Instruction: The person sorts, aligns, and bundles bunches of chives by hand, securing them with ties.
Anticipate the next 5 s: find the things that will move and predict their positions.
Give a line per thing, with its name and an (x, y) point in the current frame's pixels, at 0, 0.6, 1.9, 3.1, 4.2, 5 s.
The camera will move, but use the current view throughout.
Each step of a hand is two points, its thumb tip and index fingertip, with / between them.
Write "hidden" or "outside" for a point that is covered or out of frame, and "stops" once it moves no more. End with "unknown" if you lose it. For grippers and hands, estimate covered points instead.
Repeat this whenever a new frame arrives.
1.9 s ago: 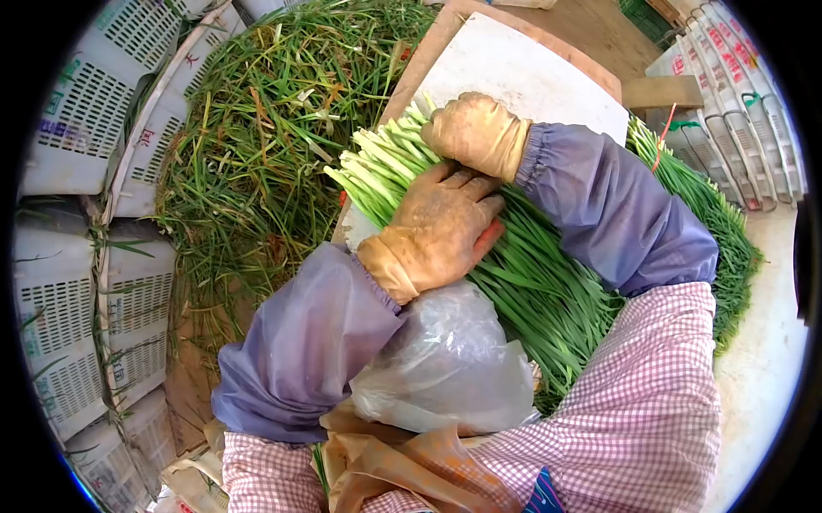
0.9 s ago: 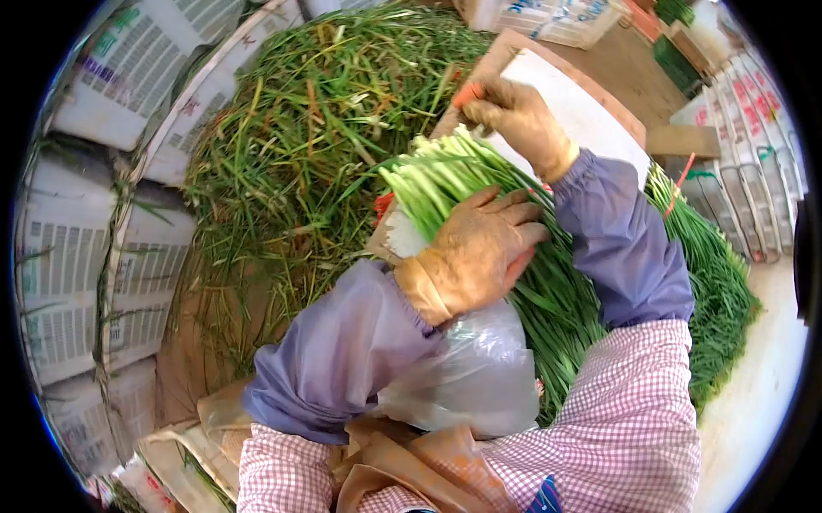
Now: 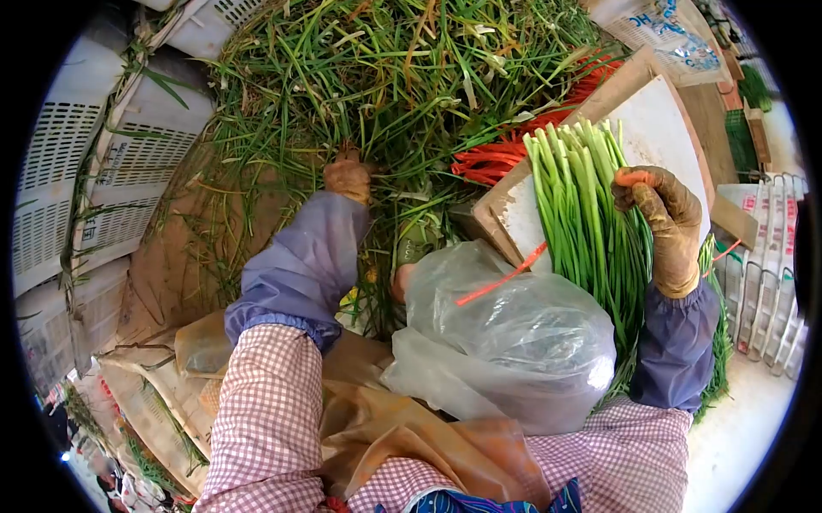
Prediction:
single chive stalk: hidden (269, 274) (239, 485) hidden hidden hidden
bunch of untrimmed chives: hidden hidden hidden hidden (232, 454) (213, 500)
left hand: (369, 167)/(363, 157) (247, 282)/(251, 265) (216, 499)/(226, 463) (168, 469)/(163, 461) (258, 492)/(249, 487) outside/(199, 509)
right hand: (640, 189)/(628, 179) (315, 290)/(270, 250) (262, 502)/(264, 478) (753, 140)/(749, 112) (176, 470)/(167, 463) (213, 497)/(194, 494)

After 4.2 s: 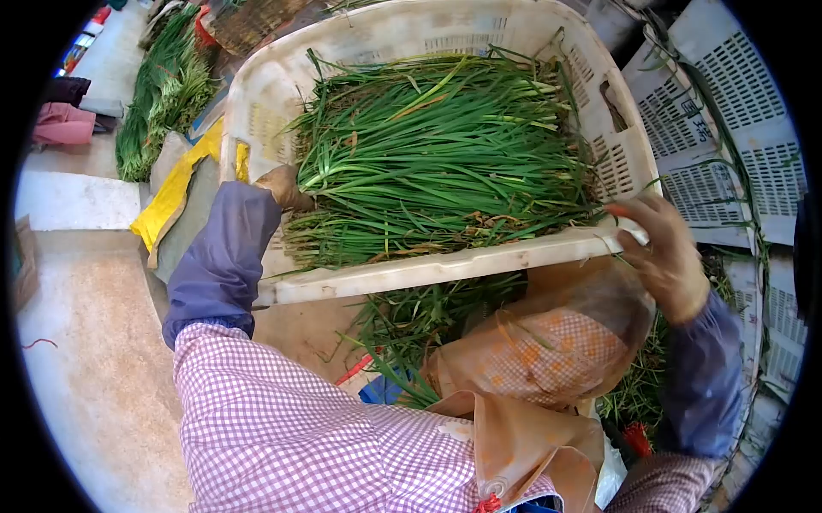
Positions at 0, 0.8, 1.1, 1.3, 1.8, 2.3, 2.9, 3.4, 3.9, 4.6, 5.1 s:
bunch of untrimmed chives: (385, 173) (359, 152) (468, 125) (432, 135) (373, 163) (450, 148) (375, 183) (506, 159) (677, 357) (640, 413) (587, 366)
left hand: (308, 207)/(301, 177) (316, 138)/(316, 90) (295, 209)/(287, 151) (312, 193)/(310, 152) (351, 148)/(355, 140) (328, 217)/(322, 186) (339, 187)/(338, 172) (485, 97)/(492, 90) unknown
right hand: (619, 242)/(618, 210) (354, 147)/(350, 87) (429, 93)/(438, 64) (410, 113)/(400, 93) (354, 172)/(349, 135) (416, 128)/(416, 98) (369, 191)/(372, 167) (467, 130)/(479, 82) unknown

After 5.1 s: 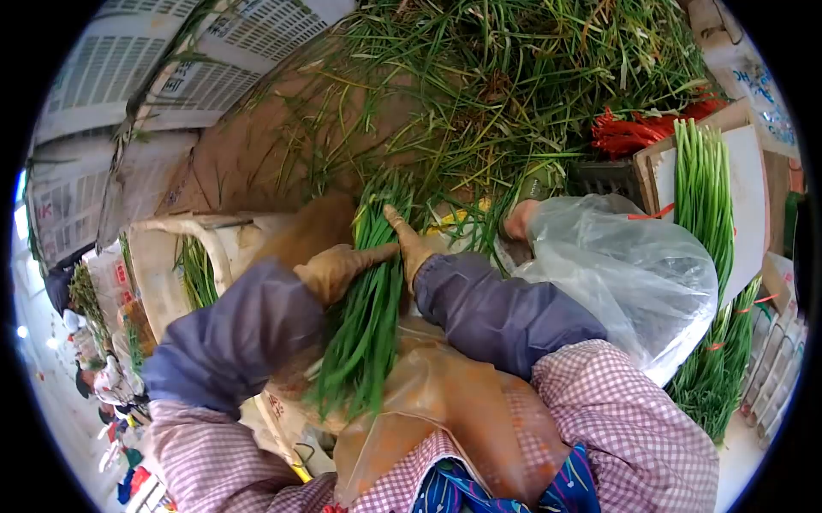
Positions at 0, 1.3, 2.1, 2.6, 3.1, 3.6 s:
bunch of untrimmed chives: (366, 301) (306, 100) (307, 337) (306, 352) hidden hidden
left hand: (388, 273)/(390, 264) (229, 160)/(228, 118) (309, 416)/(287, 392) (329, 422)/(278, 414) unknown
right hand: (385, 206)/(364, 238) (324, 213)/(303, 228) (260, 156)/(256, 169) (315, 264)/(295, 246) (346, 268)/(348, 250) (331, 232)/(293, 188)

